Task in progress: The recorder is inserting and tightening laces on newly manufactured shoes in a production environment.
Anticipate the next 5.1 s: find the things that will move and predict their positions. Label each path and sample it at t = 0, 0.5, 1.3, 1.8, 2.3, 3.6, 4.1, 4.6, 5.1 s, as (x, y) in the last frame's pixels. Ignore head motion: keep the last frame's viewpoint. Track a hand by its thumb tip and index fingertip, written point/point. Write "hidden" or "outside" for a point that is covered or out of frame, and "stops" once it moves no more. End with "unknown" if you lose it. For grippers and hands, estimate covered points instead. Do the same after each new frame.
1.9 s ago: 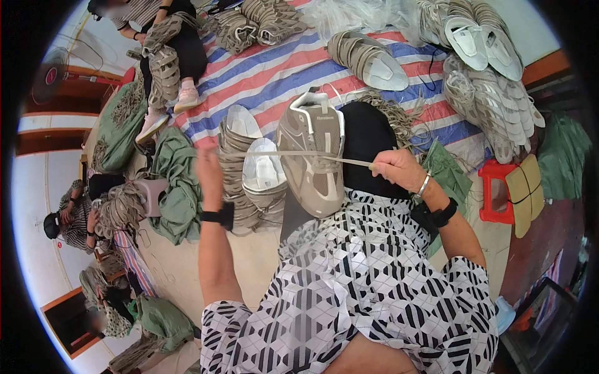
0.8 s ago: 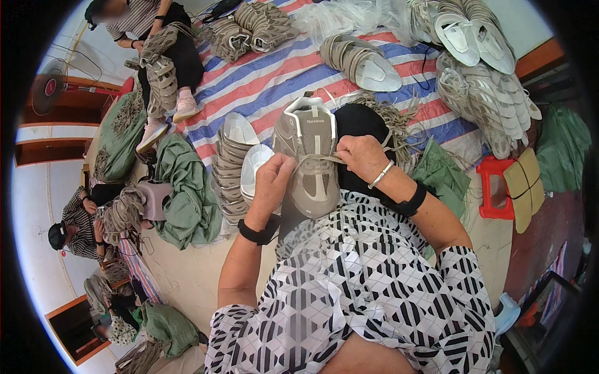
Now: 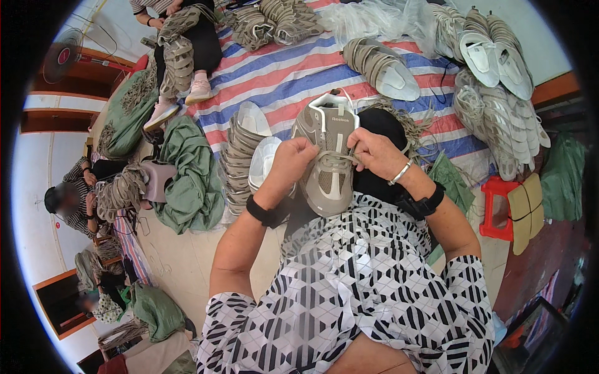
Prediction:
taupe sneaker upper with white trim: (327, 154) (323, 160) (315, 163) (304, 173) (322, 160) stops
flat taupe shoelace: (333, 158) (327, 161) (318, 158) (357, 155) (337, 151) (341, 150) (340, 152) (333, 151) (330, 150)
left hand: (317, 148)/(313, 158) (310, 156)/(316, 144) (322, 124)/(328, 126) (366, 145)/(370, 153) (211, 119)/(217, 123) (310, 144)/(312, 139) (314, 169)/(320, 160) (309, 158)/(313, 150) (293, 148)/(289, 144)
right hand: (361, 154)/(355, 147) (358, 157)/(359, 154) (328, 143)/(324, 143) (399, 91)/(385, 113) (535, 112)/(532, 112) (415, 125)/(411, 125) (403, 122)/(395, 126) (419, 116)/(414, 112) (354, 175)/(352, 170)

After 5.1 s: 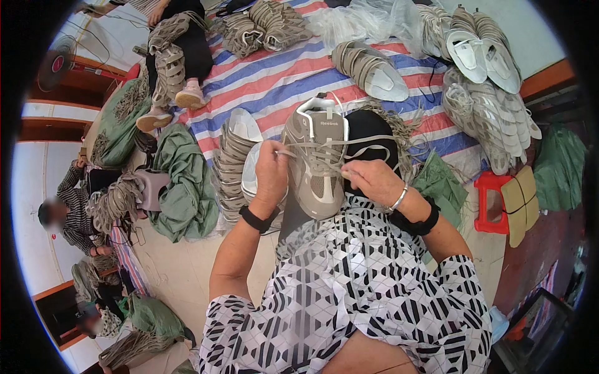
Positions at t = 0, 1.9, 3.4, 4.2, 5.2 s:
left hand: (286, 151)/(282, 148) (289, 127)/(290, 129) (318, 156)/(310, 158) (268, 148)/(272, 142) (168, 193)/(168, 191)
right hand: (347, 175)/(345, 171) (339, 161)/(339, 158) (355, 151)/(356, 152) (348, 161)/(346, 159) (348, 151)/(349, 149)

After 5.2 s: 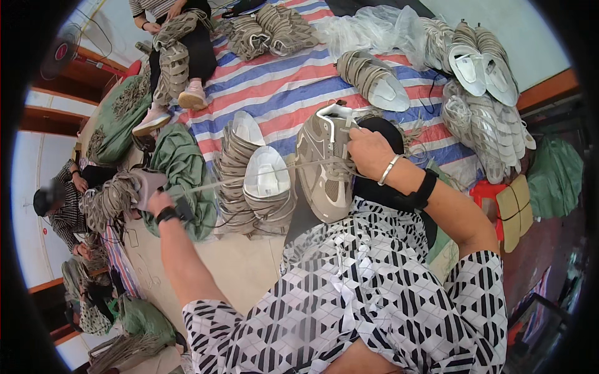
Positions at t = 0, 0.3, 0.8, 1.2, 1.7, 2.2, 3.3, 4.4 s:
flat taupe shoelace: (332, 164) (336, 163) (341, 161) (342, 162) (341, 162) (339, 163) (344, 165) (355, 163)
left hand: (172, 187)/(172, 185) (198, 168)/(199, 158) (320, 152)/(317, 163) (320, 159)/(320, 150) (329, 157)/(324, 148) (336, 129)/(334, 132) (335, 144)/(341, 135) (345, 154)/(352, 148)
right hand: (360, 157)/(361, 156) (399, 53)/(389, 55) (400, 141)/(392, 141) (385, 152)/(377, 148) (387, 152)/(382, 151) (385, 151)/(381, 150) (385, 150)/(381, 151) (359, 126)/(357, 129)

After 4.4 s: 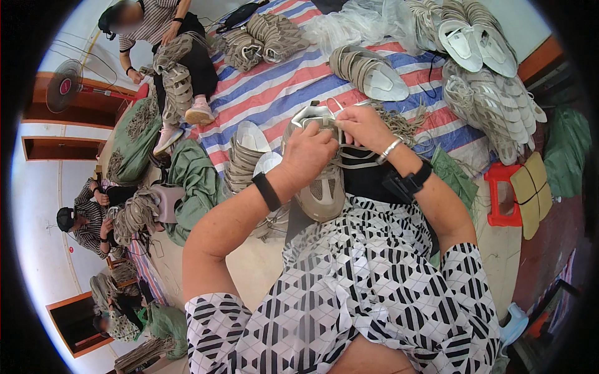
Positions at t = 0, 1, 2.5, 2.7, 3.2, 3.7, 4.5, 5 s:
flat taupe shoelace: (337, 161) (323, 162) (326, 161) (321, 158) (319, 158) (320, 158) (325, 158) (318, 161)
left hand: (326, 153)/(332, 147) (314, 141)/(311, 134) (321, 154)/(324, 169) (280, 130)/(292, 130) (150, 189)/(152, 187) (309, 172)/(302, 167) (306, 151)/(294, 144) (296, 154)/(292, 155)
right hand: (336, 124)/(336, 127) (334, 147)/(335, 144) (336, 157)/(343, 158) (341, 164)/(346, 167) (489, 150)/(485, 157) (437, 126)/(434, 116) (416, 127)/(411, 125) (343, 169)/(345, 165)

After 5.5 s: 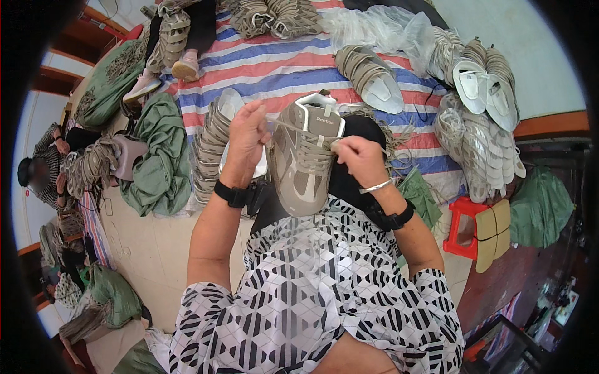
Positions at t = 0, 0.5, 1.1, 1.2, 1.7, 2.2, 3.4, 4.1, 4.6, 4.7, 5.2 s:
left hand: (264, 107)/(262, 102) (260, 129)/(258, 125) (276, 130)/(280, 122) (276, 137)/(283, 139) (283, 136)/(286, 144) (292, 141)/(290, 153) (303, 137)/(299, 133) (302, 139)/(299, 139) (303, 143)/(298, 137) (309, 139)/(302, 133) (308, 134)/(302, 131)
right hand: (338, 146)/(335, 149) (363, 169)/(363, 170) (353, 131)/(350, 130) (345, 148)/(343, 151) (338, 150)/(339, 152) (340, 149)/(336, 152) (338, 141)/(340, 141) (330, 145)/(337, 137) (330, 146)/(328, 142) (332, 145)/(328, 142) (347, 160)/(327, 147)

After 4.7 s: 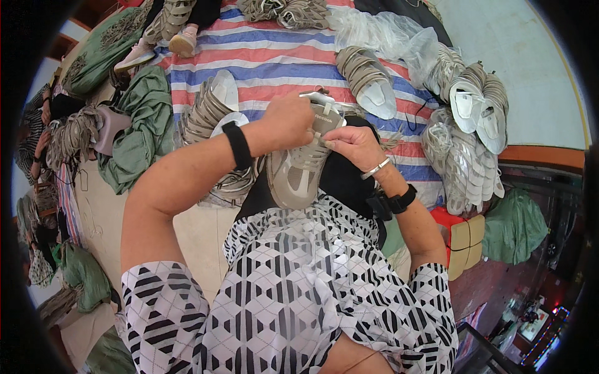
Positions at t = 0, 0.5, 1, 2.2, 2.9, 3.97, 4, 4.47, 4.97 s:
flat taupe shoelace: (308, 151) (305, 151) (316, 150) (309, 150) (313, 149) (317, 147) (317, 148) (334, 150) (343, 151)
left hand: (308, 134)/(301, 128) (308, 130)/(301, 126) (312, 132)/(313, 119) (297, 136)/(309, 118) (302, 137)/(317, 124) (316, 118)/(322, 111) (318, 119)/(324, 112) (323, 146)/(327, 138) (330, 156)/(325, 149)
right hand: (330, 143)/(327, 140) (342, 159)/(325, 144) (369, 182)/(361, 177) (327, 146)/(330, 141) (336, 156)/(332, 145) (353, 113)/(354, 116) (358, 108)/(359, 109) (358, 129)/(361, 129) (441, 116)/(428, 124)

